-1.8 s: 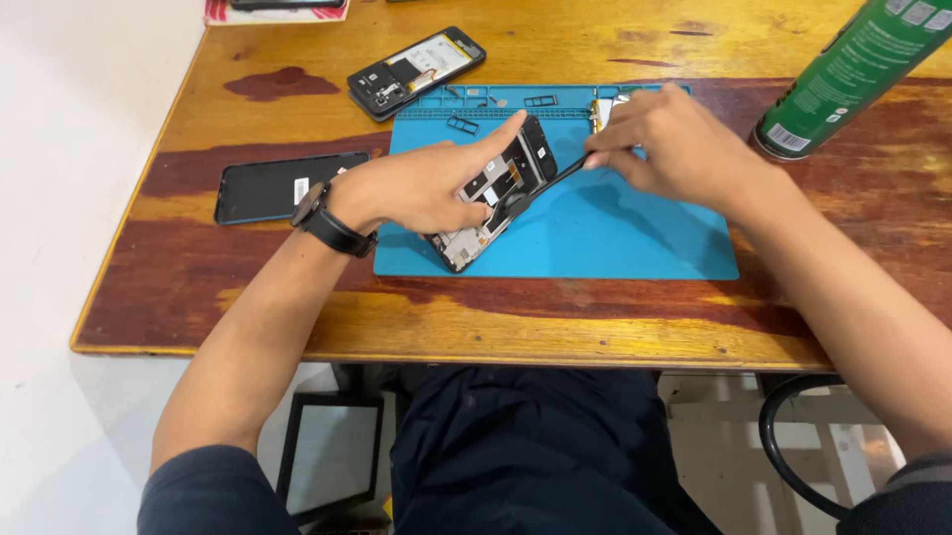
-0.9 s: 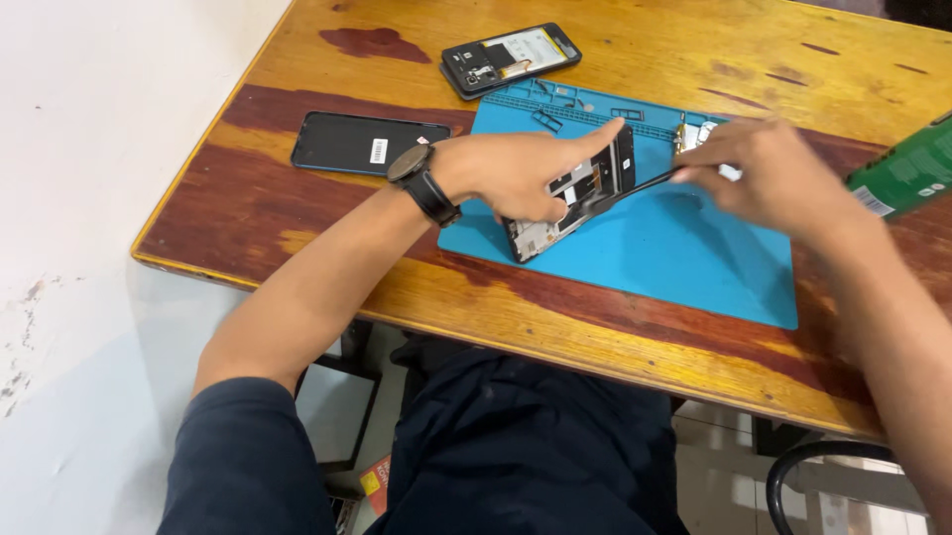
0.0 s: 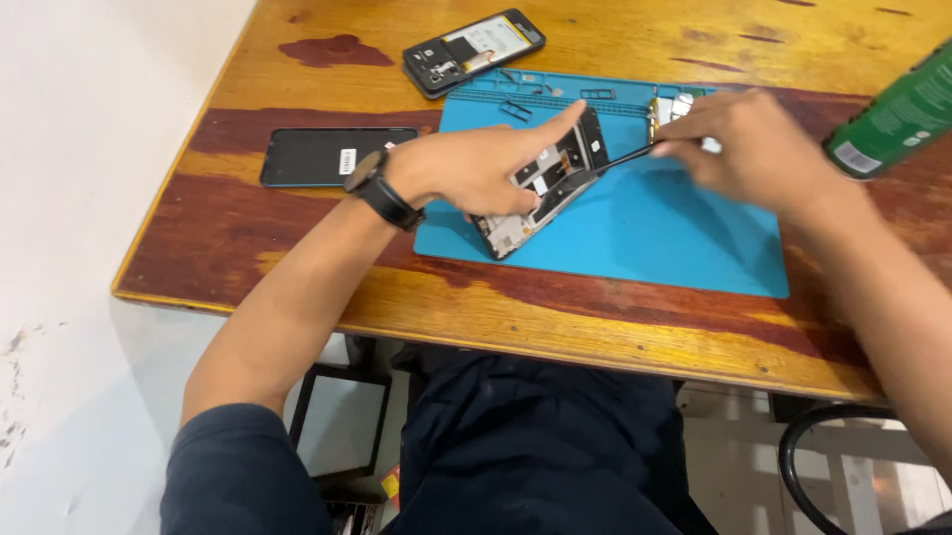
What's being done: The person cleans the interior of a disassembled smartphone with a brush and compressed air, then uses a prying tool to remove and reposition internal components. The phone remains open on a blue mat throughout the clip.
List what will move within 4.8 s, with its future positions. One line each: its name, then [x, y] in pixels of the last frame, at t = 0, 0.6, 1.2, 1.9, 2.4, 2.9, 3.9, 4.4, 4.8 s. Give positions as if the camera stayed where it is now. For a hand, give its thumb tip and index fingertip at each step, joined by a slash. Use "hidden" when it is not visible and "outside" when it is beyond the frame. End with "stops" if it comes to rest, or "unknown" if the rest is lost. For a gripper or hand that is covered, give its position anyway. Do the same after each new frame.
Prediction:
black cleaning brush: [643, 152] [650, 134] [665, 136] [646, 152] [651, 129] [651, 157] [618, 167] [632, 147] [633, 159]
right hand: [662, 157]/[653, 141] [654, 142]/[655, 127] [662, 144]/[663, 132] [677, 153]/[672, 146] [673, 138]/[675, 127] [671, 148]/[671, 138] [641, 171]/[639, 157] [640, 158]/[641, 145] [644, 170]/[641, 153]

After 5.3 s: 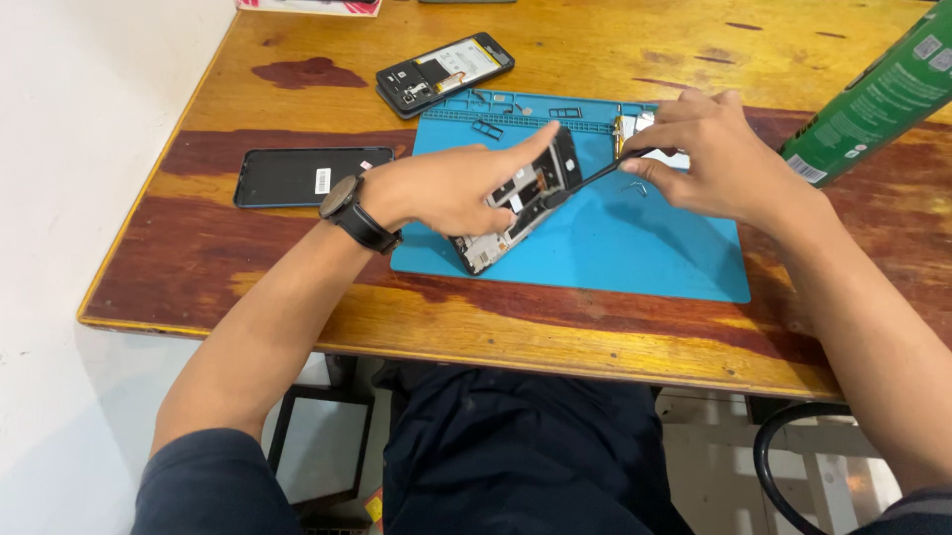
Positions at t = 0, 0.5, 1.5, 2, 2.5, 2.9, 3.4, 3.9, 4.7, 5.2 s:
disassembled smartphone frame with screen: [512, 199] [521, 202] [526, 206] [531, 231] [503, 210] [492, 196] [511, 181] [527, 168] [491, 148] [479, 155]
black cleaning brush: [610, 168] [587, 191] [602, 189] [589, 196] [594, 188] [609, 163] [623, 163] [632, 119] [622, 180] [603, 203]
left hand: [505, 220]/[547, 114] [511, 223]/[556, 116] [510, 223]/[580, 122] [510, 246]/[609, 166] [484, 226]/[570, 141] [463, 211]/[552, 138] [492, 183]/[501, 169] [491, 176]/[518, 144] [472, 167]/[523, 69] [467, 170]/[515, 78]
right hand: [632, 173]/[631, 151] [585, 211]/[607, 179] [611, 197]/[639, 159] [589, 215]/[621, 177] [581, 211]/[622, 165] [617, 171]/[668, 147] [635, 151]/[645, 149] [636, 127]/[648, 133] [633, 185]/[611, 174] [619, 213]/[599, 204]

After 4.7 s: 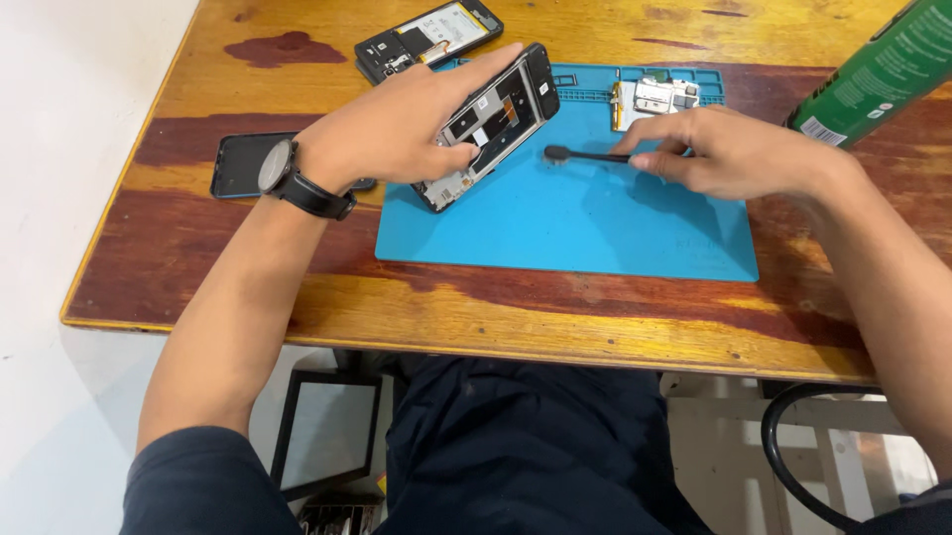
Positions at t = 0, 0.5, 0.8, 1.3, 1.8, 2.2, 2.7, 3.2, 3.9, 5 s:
disassembled smartphone frame with screen: [480, 129] [468, 137] [463, 149] [462, 148] [487, 154] [492, 162] [515, 176] [516, 181] stops
black cleaning brush: [625, 158] [604, 185] [618, 159] [589, 144] [672, 113] [684, 151] [698, 140] stops
left hand: [461, 150]/[512, 39] [455, 155]/[504, 49] [451, 162]/[497, 60] [450, 165]/[493, 61] [479, 169]/[538, 80] [496, 174]/[537, 109] [527, 179]/[571, 118] [529, 188]/[573, 123] [529, 186]/[546, 150] [525, 188]/[554, 111]
right hand: [636, 163]/[612, 151] [622, 195]/[600, 185] [637, 166]/[614, 149] [609, 162]/[586, 145] [692, 123]/[676, 101] [651, 184]/[642, 155] [645, 185]/[633, 169] [643, 178]/[619, 152] [642, 181]/[630, 161] [571, 158]/[571, 145]

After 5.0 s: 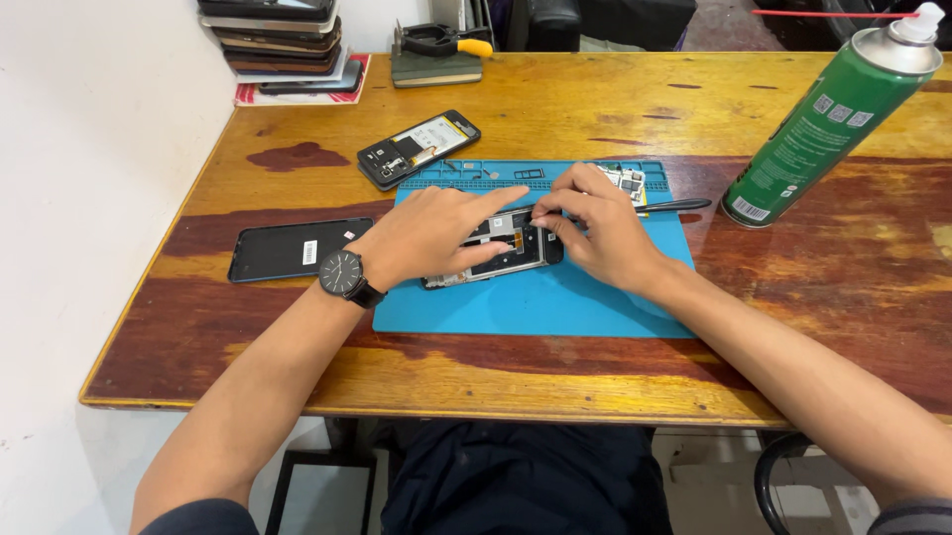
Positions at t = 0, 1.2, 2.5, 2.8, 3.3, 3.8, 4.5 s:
right hand: [541, 224]/[540, 214] [547, 227]/[542, 217] [548, 236]/[542, 230] [549, 234]/[542, 227] [553, 234]/[542, 226] [548, 234]/[538, 225] [552, 241]/[538, 232]

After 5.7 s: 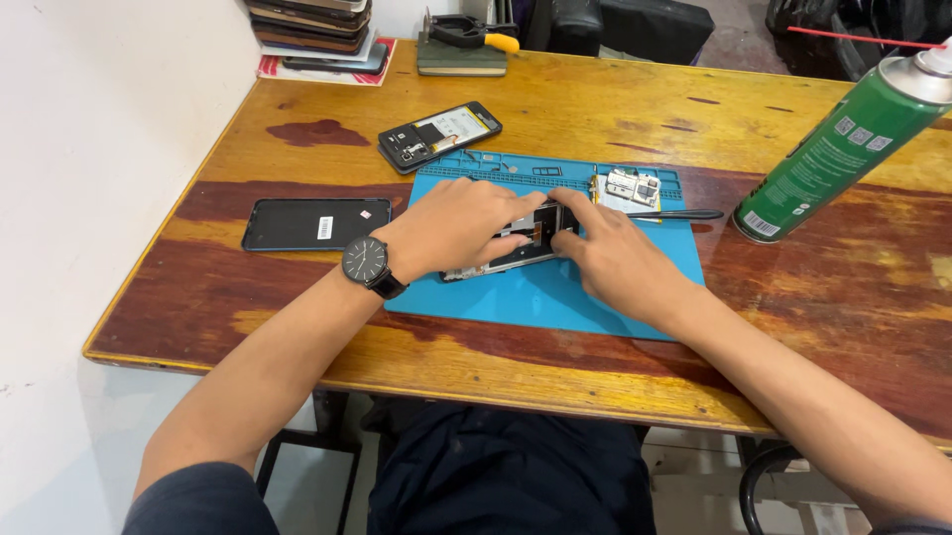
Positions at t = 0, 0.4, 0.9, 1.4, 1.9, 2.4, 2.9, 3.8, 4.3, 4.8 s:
left hand: [520, 244]/[542, 196] [520, 241]/[541, 190] [520, 242]/[541, 192] [519, 241]/[540, 190] [517, 244]/[530, 193] [516, 243]/[527, 192] [519, 243]/[534, 194] [518, 249]/[534, 215] [537, 279]/[532, 215] [536, 279]/[532, 218]
right hand: [582, 261]/[560, 243] [579, 257]/[556, 240] [584, 259]/[556, 243] [584, 254]/[561, 245] [572, 223]/[560, 215] [570, 237]/[557, 228] [585, 229]/[565, 216] [563, 244]/[558, 231] stops

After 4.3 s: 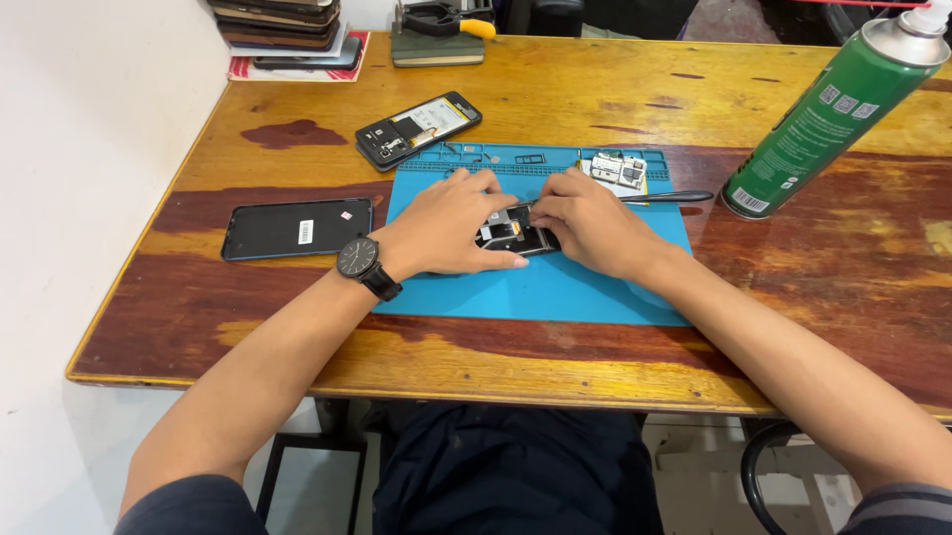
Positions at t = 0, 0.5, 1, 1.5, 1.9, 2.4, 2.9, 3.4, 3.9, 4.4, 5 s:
right hand: [545, 229]/[535, 221] [550, 231]/[539, 224] [552, 237]/[537, 231] [552, 234]/[538, 229] [558, 244]/[540, 236] [546, 231]/[530, 224] [546, 227]/[532, 218] [545, 226]/[530, 222] [559, 239]/[539, 232] stops

